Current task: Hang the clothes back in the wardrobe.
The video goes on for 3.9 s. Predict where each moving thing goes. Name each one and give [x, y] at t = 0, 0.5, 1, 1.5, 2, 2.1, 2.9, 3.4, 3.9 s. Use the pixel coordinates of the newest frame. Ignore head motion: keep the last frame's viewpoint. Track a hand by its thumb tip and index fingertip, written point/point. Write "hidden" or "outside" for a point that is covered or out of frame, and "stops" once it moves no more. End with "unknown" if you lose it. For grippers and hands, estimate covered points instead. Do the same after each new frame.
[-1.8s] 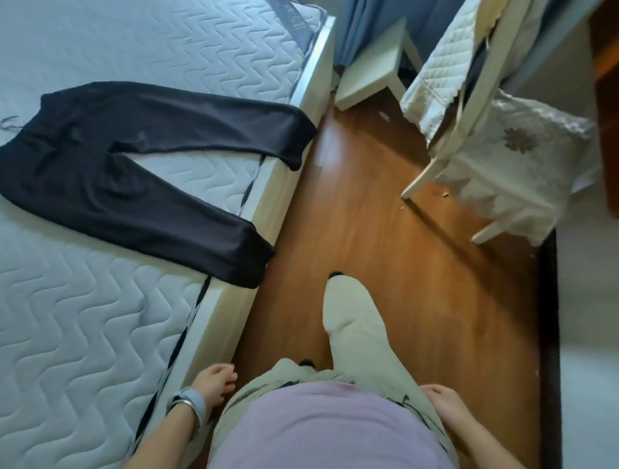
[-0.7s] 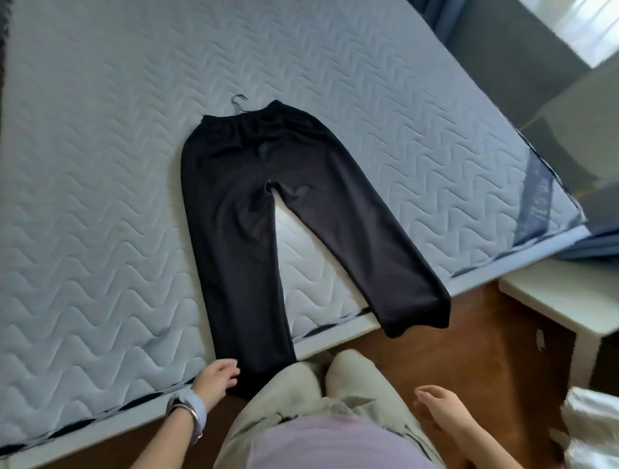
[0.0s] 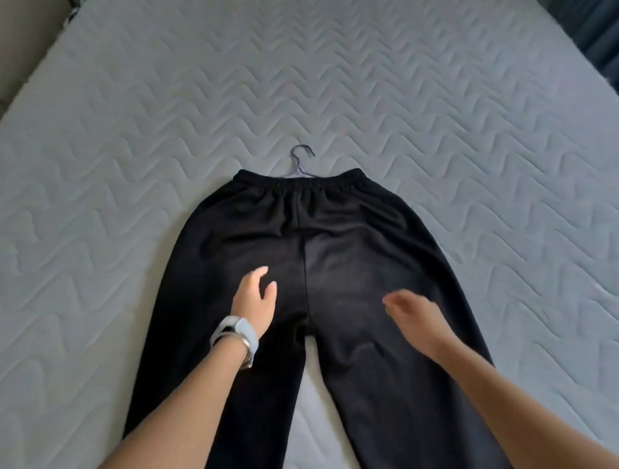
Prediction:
black sweatpants on purple hanger: [309, 300] [306, 287] [316, 294] [270, 400] hidden hidden hidden hidden hidden
left hand: [270, 281]/[264, 264] [285, 259]/[275, 238] [287, 250]/[278, 232] unknown
right hand: [387, 303]/[380, 302] [310, 169]/[313, 160] [345, 159]/[349, 173] unknown

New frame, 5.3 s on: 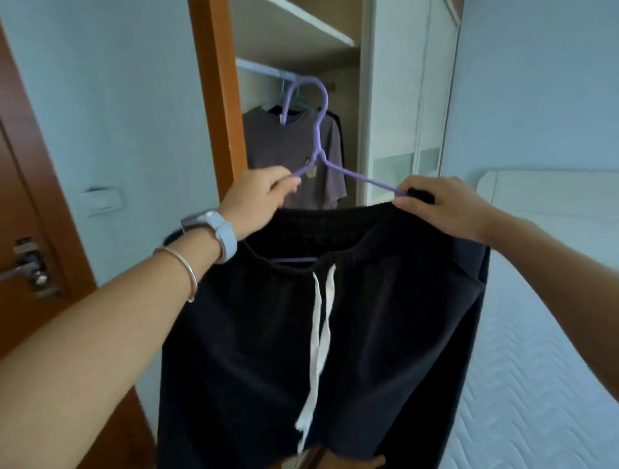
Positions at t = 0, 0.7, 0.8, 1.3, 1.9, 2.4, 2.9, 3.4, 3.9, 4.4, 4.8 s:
black sweatpants on purple hanger: [324, 348] [374, 225] [366, 215] [322, 184] [257, 167] [240, 170] [260, 185] [252, 194] [262, 193] [262, 148] [262, 148]
gray cat T-shirt on blue hanger: [290, 155] [290, 155] [290, 155] [290, 155] [290, 155] [290, 155] [290, 155] [290, 155] [290, 155] [290, 155] [332, 156]
left hand: [297, 175]/[293, 194] [348, 143]/[352, 152] [348, 126]/[352, 139] [304, 102]/[308, 105] [255, 94]/[255, 92] [239, 100]/[241, 100] [274, 159]/[258, 144] [257, 196]/[251, 195] [262, 232]/[254, 235] [297, 231]/[303, 232] [317, 115]/[316, 112]
right hand: [394, 201]/[394, 205] [389, 142]/[389, 146] [375, 134]/[375, 136] [333, 128]/[330, 134] [276, 108]/[271, 110] [254, 107]/[249, 115] [259, 227]/[254, 227] [249, 239]/[244, 240] [277, 260]/[275, 262] [313, 214]/[309, 217] [330, 114]/[325, 110]

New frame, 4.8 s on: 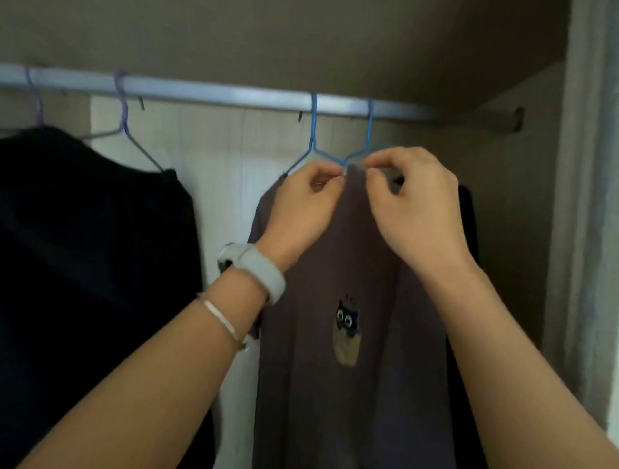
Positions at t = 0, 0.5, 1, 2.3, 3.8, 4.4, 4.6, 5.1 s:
black sweatpants on purple hanger: [106, 280] [106, 280] [106, 280] [49, 278] outside outside outside outside
gray cat T-shirt on blue hanger: [353, 338] [340, 308] [202, 292] [110, 297] outside outside stops
black T-shirt on blue hanger: [464, 367] [434, 290] [235, 265] [147, 268] [147, 268] [130, 284] [131, 281] [127, 307]
left hand: [341, 177]/[347, 169] [328, 170]/[332, 175] [184, 159]/[186, 157] outside [15, 140]/outside outside [9, 146]/[26, 154] [31, 160]/[47, 174]
right hand: [374, 168]/[360, 156] [396, 184]/[399, 188] [247, 159]/[250, 174] [52, 142]/[55, 148] [72, 164]/[47, 164] [98, 159]/[134, 150] [124, 183]/[96, 184] [86, 180]/[97, 194]

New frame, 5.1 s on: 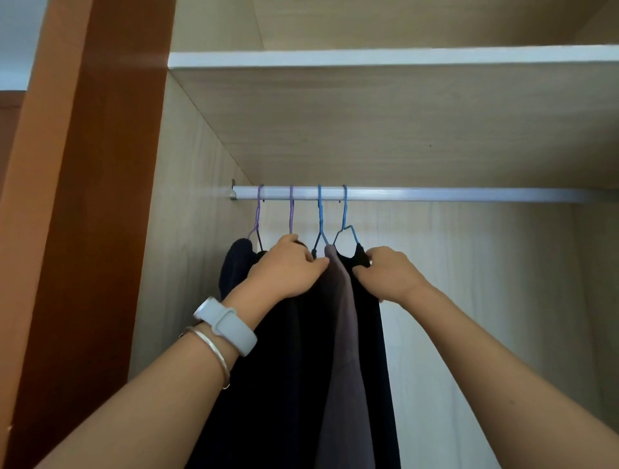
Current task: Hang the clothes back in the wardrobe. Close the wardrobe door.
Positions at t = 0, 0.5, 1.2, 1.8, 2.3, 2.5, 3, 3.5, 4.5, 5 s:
black sweatpants on purple hanger: [295, 377] outside outside outside outside stops
gray cat T-shirt on blue hanger: [343, 377] outside outside outside stops
black T-shirt on blue hanger: [377, 377] [388, 391] outside stops
left hand: [326, 254]/[315, 261] outside outside outside unknown
right hand: [357, 267]/[360, 277] outside outside outside unknown

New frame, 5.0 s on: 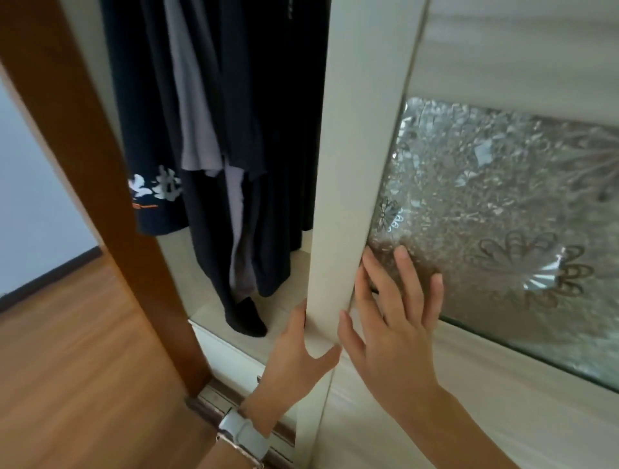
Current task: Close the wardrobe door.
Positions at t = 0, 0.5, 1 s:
sliding wardrobe door with glass panel: [474, 261] [317, 193] [276, 171]
left hand: [346, 340]/[319, 293] [202, 233]/[188, 215] [147, 215]/[119, 186]
right hand: [354, 295]/[368, 260] [203, 215]/[207, 189] [134, 195]/[139, 171]

